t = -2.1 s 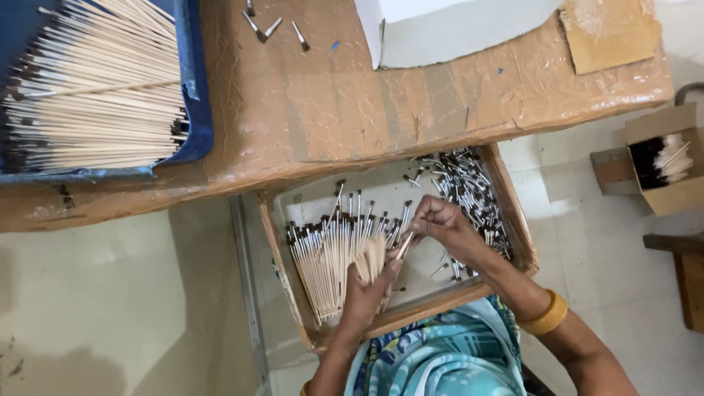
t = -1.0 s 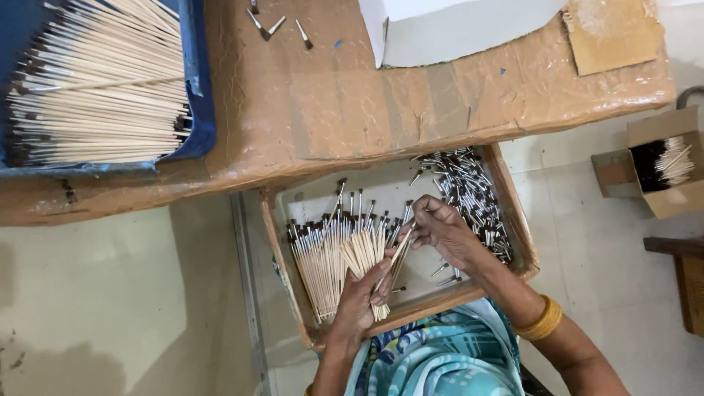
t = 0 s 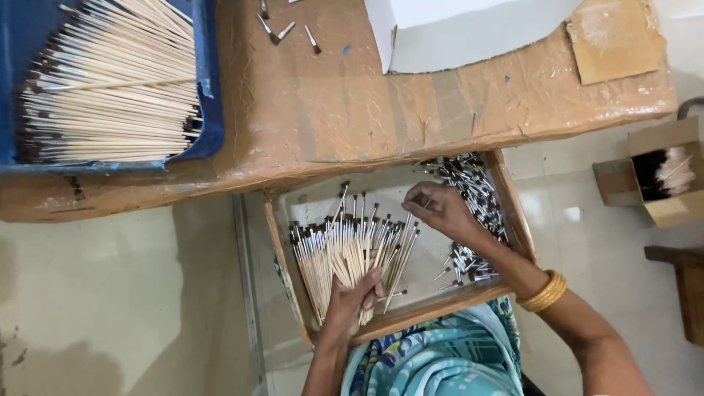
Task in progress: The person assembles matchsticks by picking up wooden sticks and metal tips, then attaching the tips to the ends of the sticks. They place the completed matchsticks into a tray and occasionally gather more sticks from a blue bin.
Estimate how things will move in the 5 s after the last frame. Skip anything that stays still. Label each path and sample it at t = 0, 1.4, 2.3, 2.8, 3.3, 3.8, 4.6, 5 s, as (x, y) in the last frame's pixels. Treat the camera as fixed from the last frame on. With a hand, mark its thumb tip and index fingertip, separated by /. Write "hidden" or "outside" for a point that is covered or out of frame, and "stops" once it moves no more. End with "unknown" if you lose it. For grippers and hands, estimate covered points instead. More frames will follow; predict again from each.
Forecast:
bundle of bare wooden sticks: (356, 273) (363, 271) (364, 272) (372, 278) (345, 274) (363, 272) (349, 278) (356, 272)
left hand: (377, 270)/(378, 256) (387, 271)/(385, 253) (385, 272)/(390, 273) (365, 287)/(363, 266) (368, 269)/(365, 255) (387, 272)/(389, 259) (346, 293)/(336, 275) (380, 274)/(379, 261)
right hand: (409, 205)/(413, 202) (409, 210)/(408, 208) (405, 228)/(404, 233) (420, 190)/(417, 189) (425, 177)/(422, 172) (415, 221)/(413, 226) (432, 161)/(429, 146) (406, 218)/(402, 221)

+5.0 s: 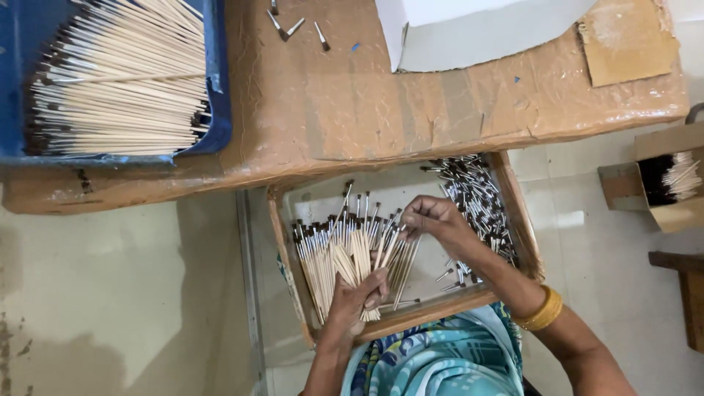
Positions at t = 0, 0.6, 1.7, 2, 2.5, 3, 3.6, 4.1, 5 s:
bundle of bare wooden sticks: (357, 271) (385, 278) (370, 267) (385, 276) (353, 275) (367, 274) (371, 268) (380, 263) (370, 267)
left hand: (381, 272)/(381, 260) (378, 289)/(379, 267) (392, 269)/(396, 260) (384, 279)/(386, 262) (362, 281)/(367, 271) (383, 273)/(388, 273) (389, 274)/(392, 262) (383, 282)/(387, 263) (387, 269)/(396, 259)
right hand: (409, 217)/(404, 220) (403, 232)/(401, 237) (420, 225)/(420, 227) (406, 235)/(405, 238) (428, 186)/(433, 185) (407, 202)/(405, 196) (418, 225)/(417, 228) (413, 234)/(413, 239) (415, 218)/(409, 222)

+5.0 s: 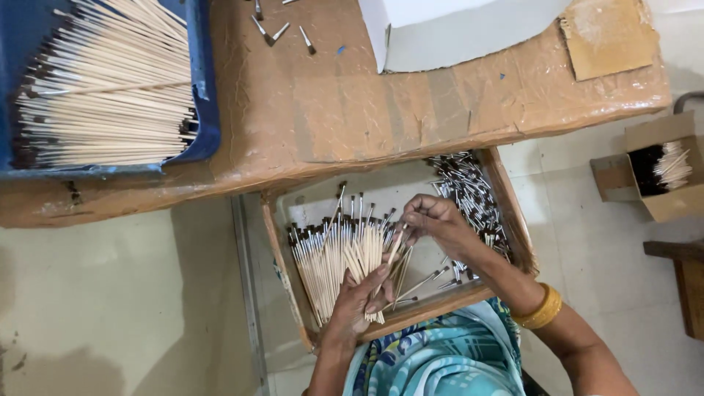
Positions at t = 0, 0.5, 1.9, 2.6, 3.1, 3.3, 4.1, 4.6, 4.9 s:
bundle of bare wooden sticks: (366, 266) (366, 264) (343, 266) (363, 264) (341, 266) (343, 263) (361, 264) (358, 275) (371, 273)
left hand: (383, 268)/(392, 257) (388, 271)/(389, 263) (353, 272)/(358, 263) (386, 270)/(386, 260) (357, 275)/(359, 267) (357, 274)/(359, 269) (382, 271)/(386, 263) (377, 278)/(378, 272) (373, 282)/(376, 270)
right hand: (410, 216)/(404, 220) (407, 234)/(406, 237) (429, 178)/(433, 173) (402, 232)/(402, 235) (441, 193)/(439, 184) (441, 188)/(436, 178) (413, 220)/(412, 228) (396, 234)/(393, 239) (394, 235)/(397, 242)

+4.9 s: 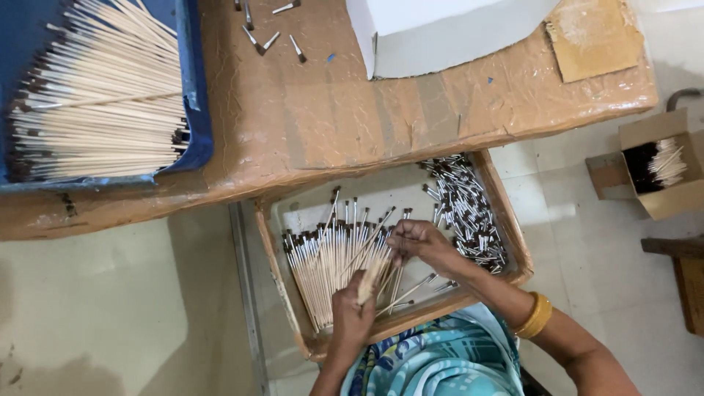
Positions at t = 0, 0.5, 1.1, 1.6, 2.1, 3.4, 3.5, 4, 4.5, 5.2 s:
bundle of bare wooden sticks: (371, 279) (337, 278) (360, 273) (343, 283) (356, 276) (355, 277) (363, 275) (362, 274) (362, 281) (358, 273)
left hand: (373, 289)/(375, 276) (347, 289)/(346, 281) (381, 278)/(385, 265) (354, 288)/(356, 278) (376, 281)/(381, 264) (368, 284)/(369, 282) (380, 284)/(380, 272) (383, 281)/(386, 270) (354, 298)/(349, 271) (376, 277)/(383, 263)
right hand: (392, 241)/(394, 248) (431, 199)/(425, 189) (407, 228)/(409, 233) (433, 204)/(429, 191) (403, 228)/(400, 231) (438, 175)/(433, 168) (436, 177)/(437, 173) (405, 239)/(405, 242) (416, 194)/(404, 181) (406, 223)/(400, 228)

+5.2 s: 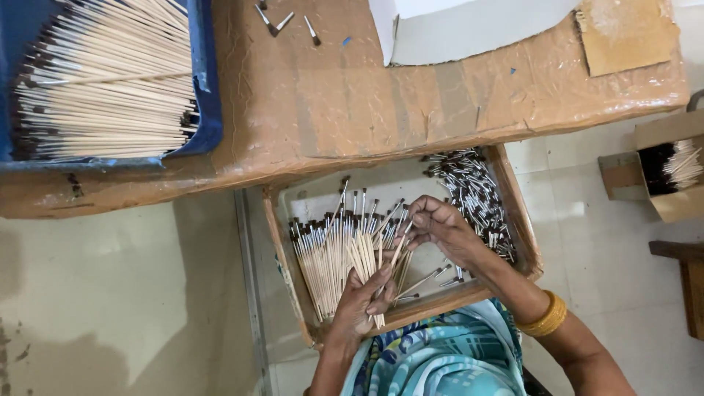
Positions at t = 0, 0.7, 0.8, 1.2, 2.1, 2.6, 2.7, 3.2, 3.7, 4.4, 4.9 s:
bundle of bare wooden sticks: (367, 264) (362, 268) (363, 270) (368, 274) (381, 260) (371, 262) (370, 261) (388, 271) (360, 270) (389, 276) (360, 270)
wooden brush stick: hidden hidden hidden hidden hidden hidden hidden hidden hidden (403, 251) (393, 264)
left hand: (386, 269)/(393, 255) (385, 273)/(389, 261) (387, 278)/(390, 265) (359, 288)/(359, 259) (375, 278)/(376, 261) (391, 268)/(398, 253) (391, 267)/(399, 254) (377, 284)/(379, 259) (375, 272)/(377, 267) (392, 275)/(396, 262) (368, 278)/(374, 274)
right hand: (418, 216)/(412, 221) (412, 232)/(407, 233) (409, 237)/(410, 238) (435, 200)/(420, 188) (449, 173)/(438, 164) (429, 213)/(425, 219) (427, 215)/(424, 220) (410, 227)/(409, 229) (423, 187)/(422, 176) (410, 234)/(410, 237) (433, 190)/(430, 179)

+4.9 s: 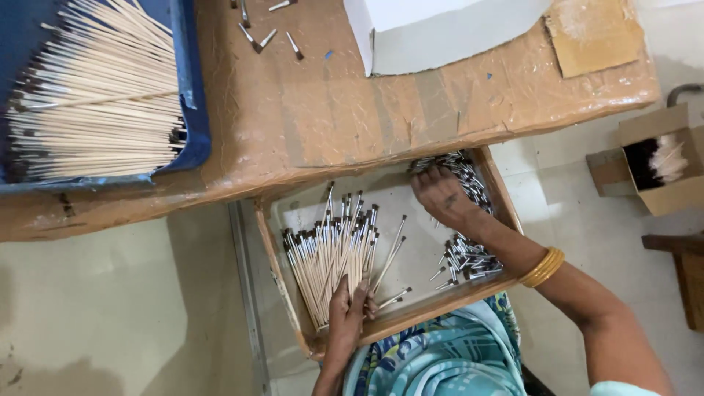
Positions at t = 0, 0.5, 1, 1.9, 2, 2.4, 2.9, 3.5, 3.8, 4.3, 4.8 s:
bundle of bare wooden sticks: (355, 275) (363, 272) (382, 275) (365, 268) (366, 269) (363, 270) (360, 270) (359, 270) (375, 276) (351, 280) (361, 273)
wooden brush stick: hidden (389, 259) (395, 250) (398, 272) (398, 272) (398, 272) (398, 272) (398, 272) (398, 272) hidden hidden
left hand: (364, 283)/(370, 279) (384, 275)/(391, 265) (376, 283)/(379, 258) (387, 274)/(391, 258) (386, 273)/(392, 260) (389, 274)/(393, 263) (385, 276)/(389, 264) (387, 277)/(391, 265) (388, 282)/(392, 269) (363, 279)/(369, 268) (374, 277)/(374, 269)
right hand: (425, 192)/(421, 182) (410, 226)/(409, 232) (407, 230)/(409, 230) (417, 217)/(415, 216) (418, 220)/(415, 217) (416, 227)/(416, 232) (418, 228)/(413, 232) (417, 229)/(415, 237) (409, 237)/(409, 244) (394, 263)/(388, 253) (426, 188)/(426, 174)

